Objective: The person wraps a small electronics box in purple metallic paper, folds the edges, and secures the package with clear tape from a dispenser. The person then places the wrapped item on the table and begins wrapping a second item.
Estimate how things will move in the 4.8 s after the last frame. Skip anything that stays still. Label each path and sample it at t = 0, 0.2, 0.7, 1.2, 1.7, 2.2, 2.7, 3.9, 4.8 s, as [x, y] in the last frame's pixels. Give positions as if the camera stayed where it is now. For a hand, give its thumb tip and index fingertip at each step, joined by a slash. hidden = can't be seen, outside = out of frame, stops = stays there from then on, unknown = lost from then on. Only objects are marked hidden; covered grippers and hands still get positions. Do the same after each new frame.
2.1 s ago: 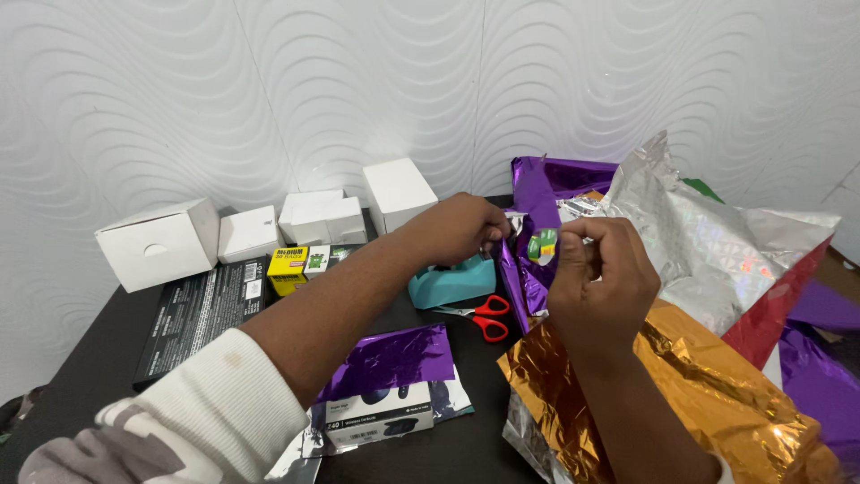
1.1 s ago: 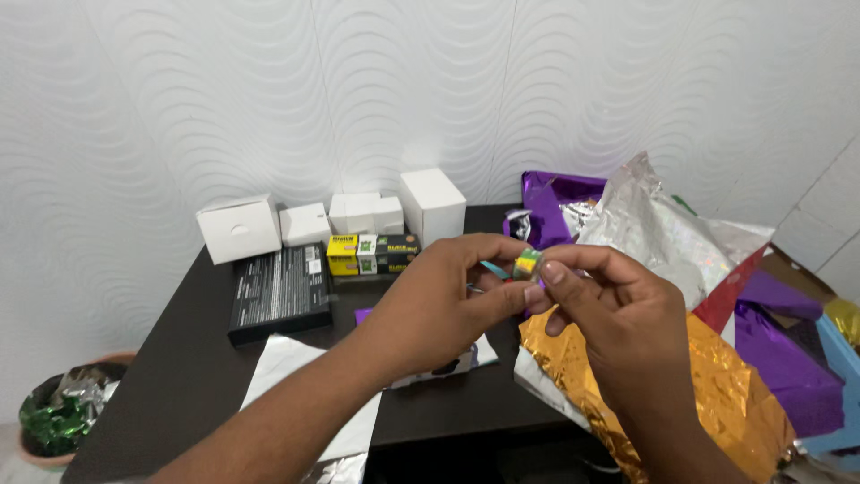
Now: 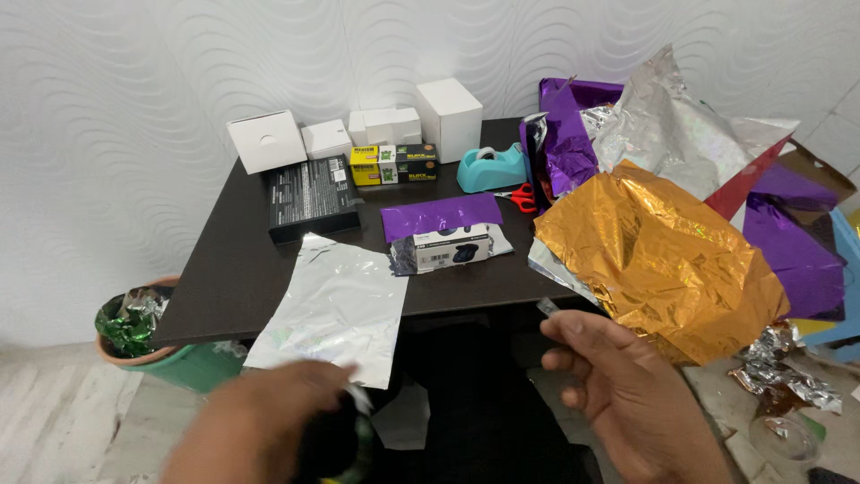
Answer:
small electronics box with purple foil wrap: [445, 235] [445, 235] [444, 216] [447, 220] [445, 220] [446, 216] [447, 216] [433, 212] [433, 212]
flat silver foil sheet: [336, 309] [336, 309] [336, 309] [336, 309] [336, 309] [336, 309] [336, 309] [336, 309] [302, 296]
small green and yellow wrapper scrap: [359, 430] [463, 467] hidden hidden hidden hidden hidden hidden hidden
strip of clear tape: [547, 308] [507, 268] [483, 227] [477, 228] [478, 232] [484, 230] [486, 236] hidden hidden
left hand: [333, 396]/[360, 366] [390, 470]/[415, 420] [471, 239]/[469, 202] [444, 248]/[461, 201] [445, 243]/[466, 204] [447, 241]/[473, 203] [447, 242]/[473, 208] [385, 265]/[369, 221] [281, 313]/[277, 278]
right hand: [582, 326]/[557, 328] [533, 287]/[520, 283] [498, 223]/[495, 220] [486, 225]/[502, 220] [487, 222]/[503, 216] [489, 228]/[503, 224] [485, 238]/[498, 240] [480, 188]/[492, 157] [575, 151]/[563, 133]

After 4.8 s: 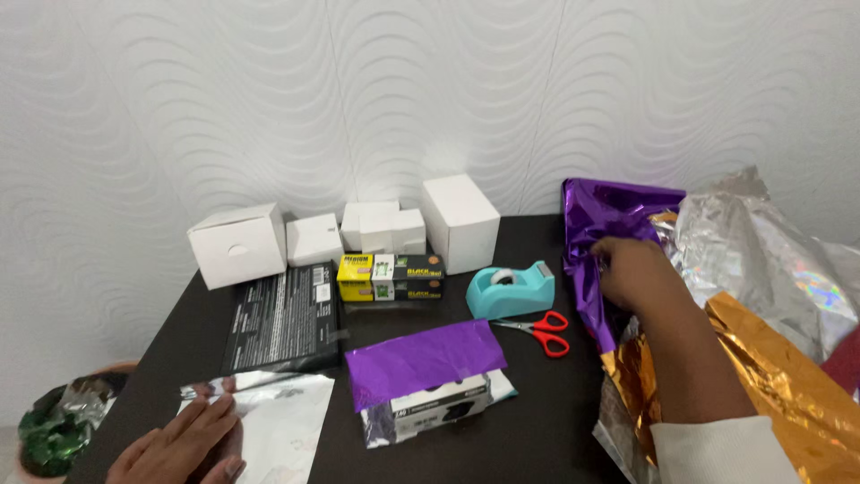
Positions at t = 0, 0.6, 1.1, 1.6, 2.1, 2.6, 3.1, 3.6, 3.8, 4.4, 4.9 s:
small electronics box with purple foil wrap: [429, 379] [429, 379] [429, 379] [429, 379] [429, 379] [429, 379] [429, 379] [429, 379] [429, 379] [422, 412] [434, 381]
flat silver foil sheet: [269, 428] [217, 476] stops
crumpled purple and silver foil: [607, 249] [591, 298] stops
strip of clear tape: hidden hidden hidden hidden [531, 272] [543, 267] [546, 279] [571, 234] [570, 229] [460, 382] [444, 390]
left hand: [238, 457]/[240, 402] [306, 405]/[306, 366] [513, 314]/[509, 257] [490, 314]/[495, 282] [479, 311]/[485, 280] [480, 313]/[485, 276] [483, 310]/[484, 276] [471, 314]/[473, 253] [430, 436]/[424, 368] outside/[358, 420] [410, 446]/[384, 371]
right hand: [610, 271]/[595, 246] [526, 270]/[523, 261] [545, 270]/[538, 273] [543, 279]/[544, 280] [535, 275]/[550, 278] [556, 254]/[559, 265] [550, 276]/[557, 282] [583, 229]/[582, 230] [580, 234]/[587, 235] [469, 398]/[466, 396] [451, 413]/[454, 413]

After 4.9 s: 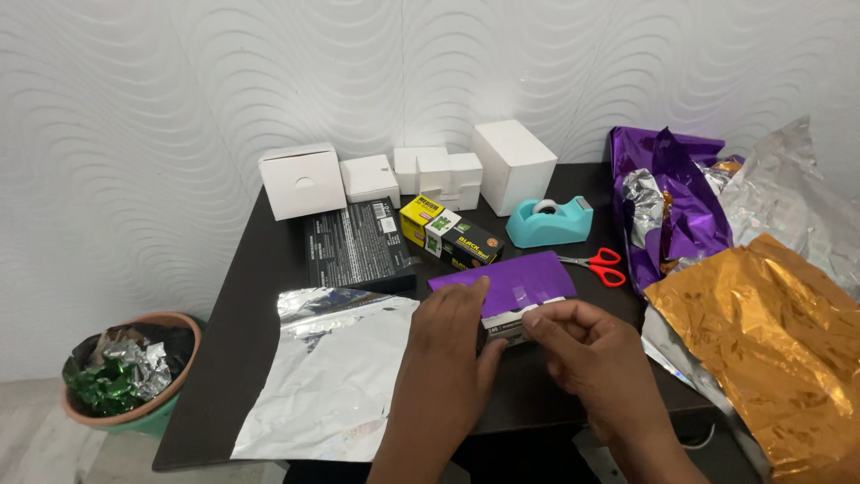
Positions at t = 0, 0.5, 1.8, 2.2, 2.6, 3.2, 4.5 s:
flat silver foil sheet: [329, 376] [329, 376] [329, 376] [329, 376] [329, 376] [417, 394] [540, 434]
strip of clear tape: [524, 302] [506, 319] [542, 313] hidden hidden hidden hidden
left hand: [503, 346]/[481, 280] [496, 345]/[486, 292] [496, 343]/[498, 296] [496, 344]/[495, 290] [458, 349]/[476, 282] [409, 346]/[413, 310] [472, 483]/[461, 472]
right hand: [535, 320]/[532, 323] [516, 325]/[520, 325] [547, 324]/[576, 336] [540, 335]/[530, 302] [571, 341]/[557, 294] [602, 305]/[620, 262] [617, 443]/[621, 422]

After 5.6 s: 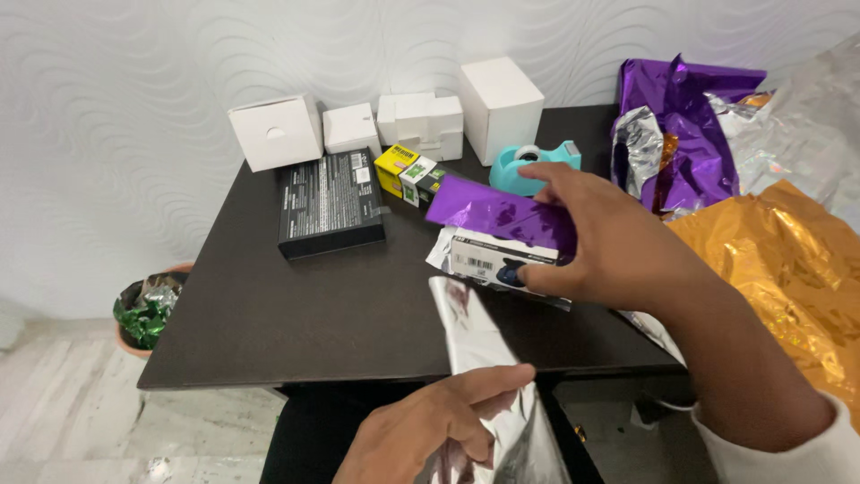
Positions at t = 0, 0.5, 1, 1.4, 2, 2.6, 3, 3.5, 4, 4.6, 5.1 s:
small electronics box with purple foil wrap: [504, 239] [553, 176] [419, 220] [457, 194] [407, 265] [416, 278] [425, 276] [423, 275] [430, 277] [472, 264] [472, 264]
flat silver foil sheet: [490, 383] [433, 316] [437, 349] stops
teal tape dispenser: [527, 165] [527, 165] [527, 165] [527, 165] [527, 165] [527, 165] [527, 165] [527, 165] [527, 165] [527, 165] [548, 177]
left hand: [462, 437]/[454, 458] [369, 398]/[396, 370] [316, 392]/[312, 319] [334, 238]/[352, 224] [387, 309]/[393, 321] [437, 326]/[344, 258] [411, 326]/[385, 223] [431, 344]/[428, 274] [410, 336]/[402, 286] [492, 195]/[489, 157] [542, 194]/[525, 163]
right hand: [525, 280]/[525, 169] [567, 261]/[613, 92] [456, 278]/[459, 129] [551, 199]/[467, 117] [430, 314]/[465, 225] [398, 339]/[469, 270] [439, 342]/[523, 249] [452, 320]/[455, 275] [466, 303]/[469, 282] [571, 130]/[561, 127] [563, 160]/[562, 157]

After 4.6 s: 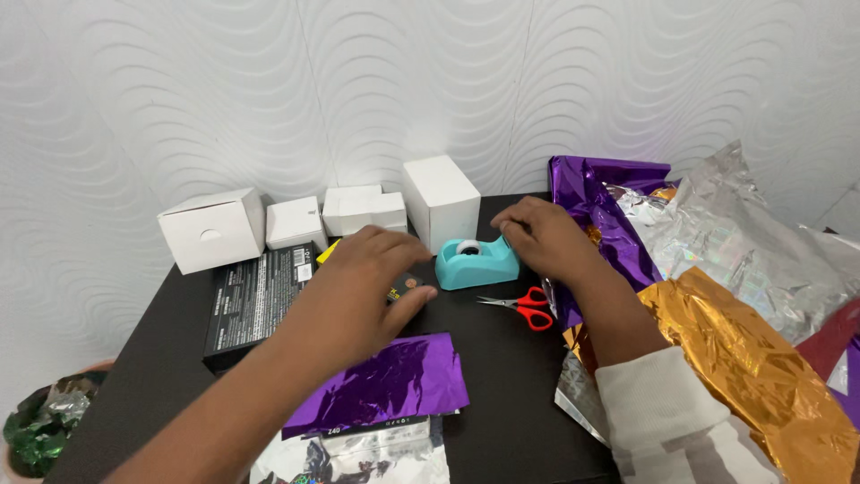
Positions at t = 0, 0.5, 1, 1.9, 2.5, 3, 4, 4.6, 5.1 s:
small electronics box with purple foil wrap: [383, 390] [383, 390] [383, 390] [383, 390] [383, 390] [383, 390] [374, 405] [370, 404] [384, 401]
crumpled purple and silver foil: [605, 222] [605, 222] [605, 222] [605, 222] [619, 217] [584, 243] [584, 254] stops
strip of clear tape: hidden hidden [511, 238] [535, 213] [549, 196] [559, 206] hidden [395, 436] [402, 442]
left hand: [426, 299]/[422, 260] [483, 283]/[466, 251] [477, 288]/[465, 245] [475, 289]/[462, 245] [511, 301]/[488, 263] [565, 241]/[544, 240] [370, 432]/[351, 373] [364, 459]/[360, 407] [353, 472]/[396, 420]
right hand: [504, 223]/[495, 219] [500, 248]/[500, 245] [521, 232]/[528, 239] [538, 212]/[552, 218] [567, 193]/[559, 208] [572, 197]/[583, 204] [588, 178]/[588, 174] [413, 436]/[421, 429] [408, 443]/[415, 433]

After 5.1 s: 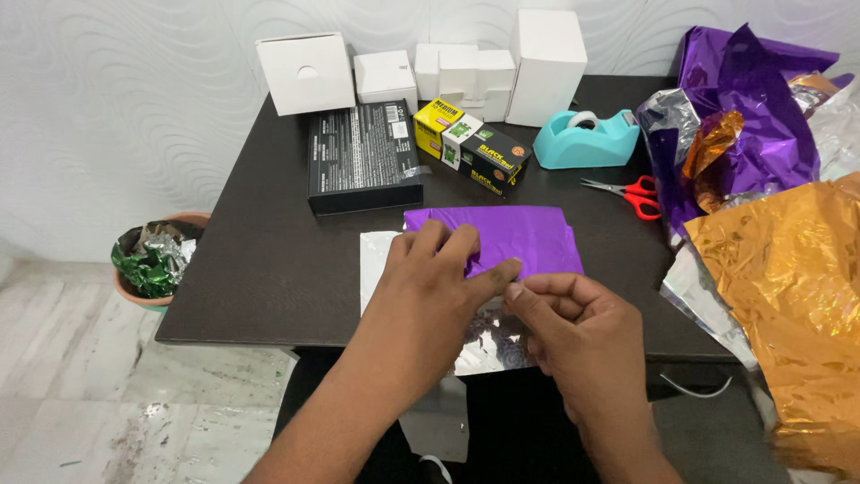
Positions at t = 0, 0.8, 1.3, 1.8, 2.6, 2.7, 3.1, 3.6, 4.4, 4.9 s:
small electronics box with purple foil wrap: [494, 250] [496, 246] [454, 240] stops
teal tape dispenser: [586, 141] [586, 141] [586, 141] [583, 133] [607, 262] [612, 308] [622, 328] [620, 332] [632, 340] [627, 330]
strip of clear tape: hidden hidden hidden hidden hidden hidden hidden hidden [681, 339] [675, 307]
left hand: [466, 306]/[516, 262] [485, 298]/[506, 242] [422, 209]/[397, 140] [373, 275]/[339, 219] [391, 299]/[342, 225] [398, 301]/[353, 245] [611, 376]/[601, 276] [600, 363]/[593, 288] stops
right hand: [517, 291]/[518, 286] [510, 297]/[539, 318] [619, 141]/[635, 61] [587, 155]/[581, 96] [594, 293]/[625, 223] [600, 337]/[622, 251] [614, 362]/[620, 279] [674, 326]/[664, 306] [702, 337]/[715, 332] [681, 306]/[673, 322]

